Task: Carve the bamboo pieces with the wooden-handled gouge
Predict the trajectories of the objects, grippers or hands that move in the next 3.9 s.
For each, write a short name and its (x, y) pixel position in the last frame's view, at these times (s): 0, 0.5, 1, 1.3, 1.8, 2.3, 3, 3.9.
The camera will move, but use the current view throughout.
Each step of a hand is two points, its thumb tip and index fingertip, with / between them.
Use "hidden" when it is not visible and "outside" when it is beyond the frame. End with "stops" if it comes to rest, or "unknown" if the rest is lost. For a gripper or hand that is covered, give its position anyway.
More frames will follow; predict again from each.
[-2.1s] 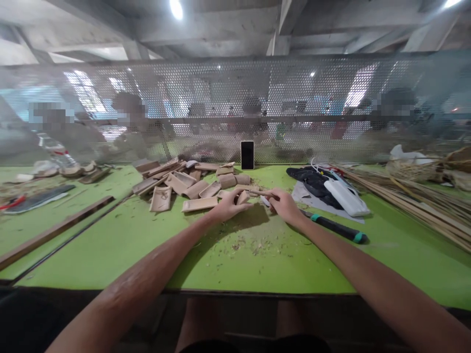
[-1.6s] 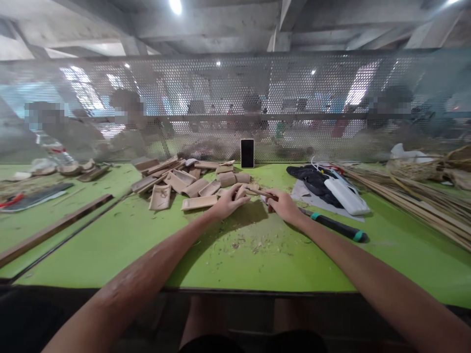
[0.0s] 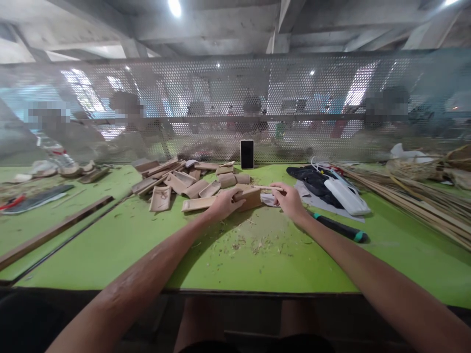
wooden-handled gouge: (269, 188) (270, 188) (269, 189) (269, 189) (267, 191) (260, 198) (255, 202) (252, 203)
flat brown bamboo piece: (249, 198) (253, 209) stops
curved hollow bamboo piece: hidden hidden hidden hidden (231, 185) (237, 190) (227, 202) (228, 201)
left hand: (245, 199)/(244, 196) (242, 198)/(240, 200) (237, 202)/(238, 197) (233, 191)/(236, 193) (226, 179)/(224, 181) (236, 192)/(230, 180) (233, 185)/(226, 191) (233, 178)/(234, 190)
right hand: (273, 190)/(269, 188) (272, 189)/(269, 188) (272, 192)/(268, 189) (272, 192)/(267, 190) (270, 193)/(266, 191) (267, 195)/(265, 194) (260, 197)/(259, 200) (252, 202)/(256, 206)

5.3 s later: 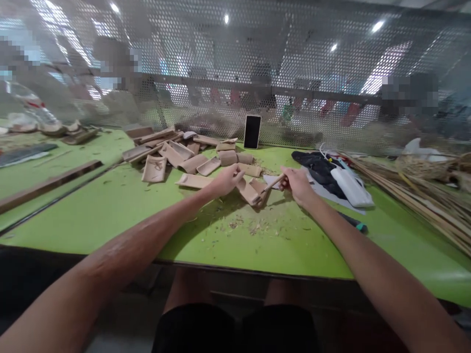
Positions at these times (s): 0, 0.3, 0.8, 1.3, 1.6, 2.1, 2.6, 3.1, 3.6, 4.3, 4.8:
right hand: (277, 165)/(285, 177) (273, 168)/(281, 180) (279, 166)/(286, 178) (273, 169)/(281, 180) (273, 170)/(280, 180) (274, 169)/(282, 181) (274, 167)/(283, 180) (275, 166)/(283, 181) (273, 167)/(282, 180) (270, 170)/(276, 177) (258, 186)/(262, 190)

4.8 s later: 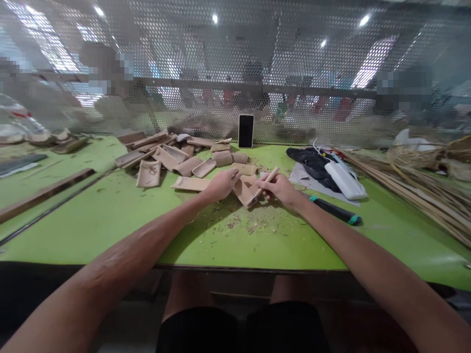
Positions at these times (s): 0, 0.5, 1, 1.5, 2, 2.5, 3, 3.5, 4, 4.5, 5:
left hand: (241, 172)/(235, 181) (243, 174)/(238, 183) (242, 175)/(236, 182) (242, 175)/(235, 182) (248, 179)/(239, 185) (249, 181)/(240, 187) stops

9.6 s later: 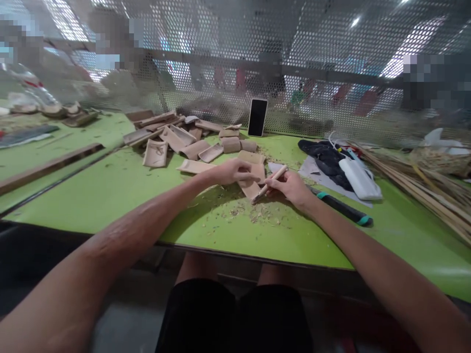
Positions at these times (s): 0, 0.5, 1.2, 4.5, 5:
wooden-handled gouge: (271, 182) (278, 175) (271, 180) (282, 175) (282, 175)
right hand: (262, 180)/(266, 184) (268, 173)/(277, 183) (263, 179)/(267, 184) unknown

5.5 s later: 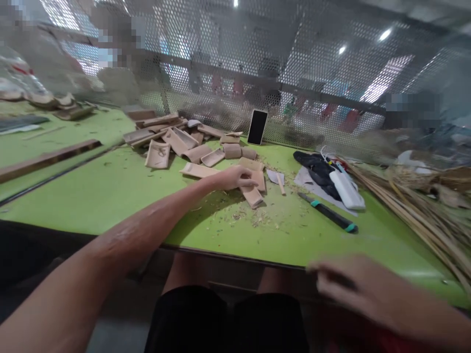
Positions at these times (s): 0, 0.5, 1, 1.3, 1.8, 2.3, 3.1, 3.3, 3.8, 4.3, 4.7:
wooden-handled gouge: (281, 183) (287, 179) (285, 185) (282, 187) (277, 186) (281, 186) (282, 194) (281, 193) (280, 195) stops
left hand: (259, 183)/(245, 184) (260, 183)/(244, 183) (260, 183)/(244, 183) (259, 184)/(245, 185) (259, 184)/(244, 185) (254, 203)/(248, 198) (257, 191)/(254, 192) (256, 191)/(248, 193) stops

